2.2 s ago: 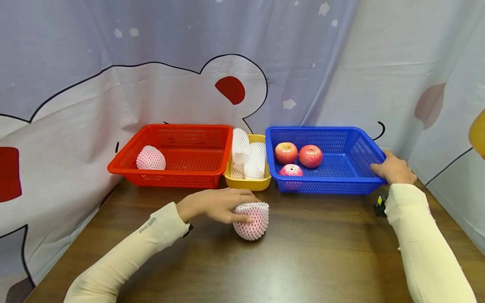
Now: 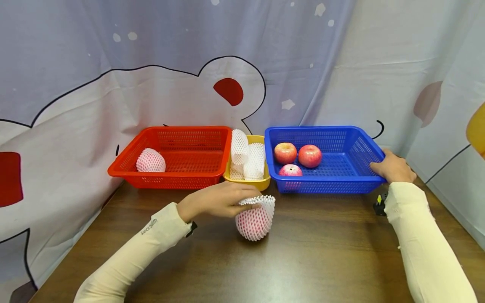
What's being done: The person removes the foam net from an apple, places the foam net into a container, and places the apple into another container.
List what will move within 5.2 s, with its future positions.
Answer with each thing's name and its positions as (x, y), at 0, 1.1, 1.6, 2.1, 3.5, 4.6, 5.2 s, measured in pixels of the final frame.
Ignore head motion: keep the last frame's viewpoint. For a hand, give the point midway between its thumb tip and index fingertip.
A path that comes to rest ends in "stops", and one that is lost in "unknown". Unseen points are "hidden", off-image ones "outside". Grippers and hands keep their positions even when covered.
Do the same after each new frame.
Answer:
white foam net: (255, 216) (258, 203) (257, 197) (253, 178) (252, 153) (249, 158) (249, 160)
left hand: (257, 205) (256, 192) (255, 183) (250, 172) (250, 158) (256, 177) (256, 177)

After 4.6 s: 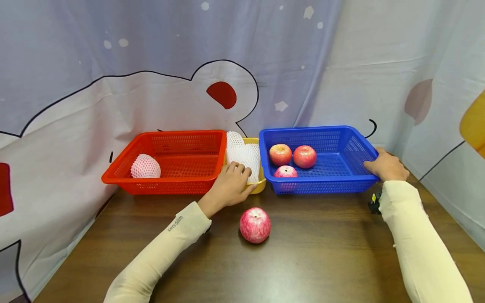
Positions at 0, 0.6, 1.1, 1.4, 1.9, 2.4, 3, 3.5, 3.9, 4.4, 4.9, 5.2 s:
red streaked apple: (255, 226) (255, 226) (255, 226) (255, 226) (255, 226) (256, 227) (258, 228) (260, 227) (260, 227) (261, 227) (261, 228) (269, 223)
left hand: (251, 179) (251, 180) (254, 183) (256, 187) (264, 206) (265, 217) (269, 223) (270, 223) (266, 228) (266, 229) (267, 232) (276, 227)

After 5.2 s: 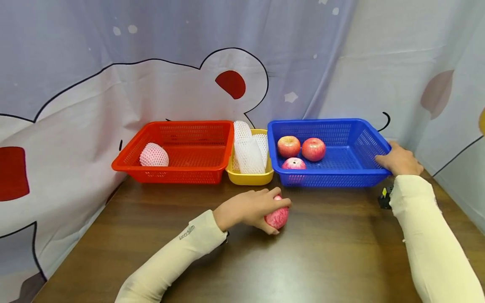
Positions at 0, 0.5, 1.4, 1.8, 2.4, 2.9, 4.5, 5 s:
red streaked apple: (277, 215) (290, 194) (307, 152) (314, 140) (321, 145) (326, 150) (329, 165) (327, 166)
left hand: (283, 219) (298, 197) (314, 152) (320, 140) (328, 146) (331, 154) (327, 165) unknown

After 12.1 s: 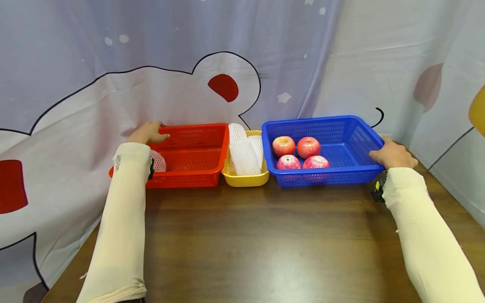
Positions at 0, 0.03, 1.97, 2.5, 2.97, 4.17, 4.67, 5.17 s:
apple wrapped in foam net: (156, 162) (156, 162) (156, 162) (159, 164) (159, 165) (152, 157) (156, 154) (165, 150)
left hand: (168, 133) (168, 133) (161, 155) (161, 159) (163, 161) (162, 153) (167, 147) (174, 145)

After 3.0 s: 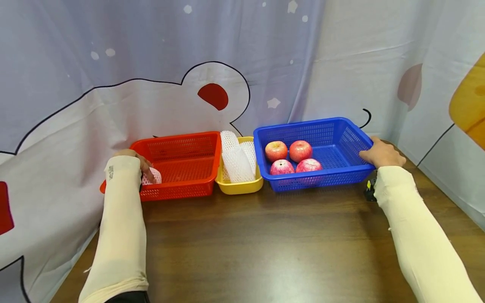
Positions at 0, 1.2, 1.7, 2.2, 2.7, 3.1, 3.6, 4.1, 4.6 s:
apple wrapped in foam net: (152, 176) (144, 169) (148, 165) (157, 160) (168, 155) (177, 148) (194, 145) (207, 145) (209, 146)
left hand: (155, 172) (154, 163) (159, 158) (166, 155) (175, 151) (183, 146) (202, 147) (214, 148) (216, 147)

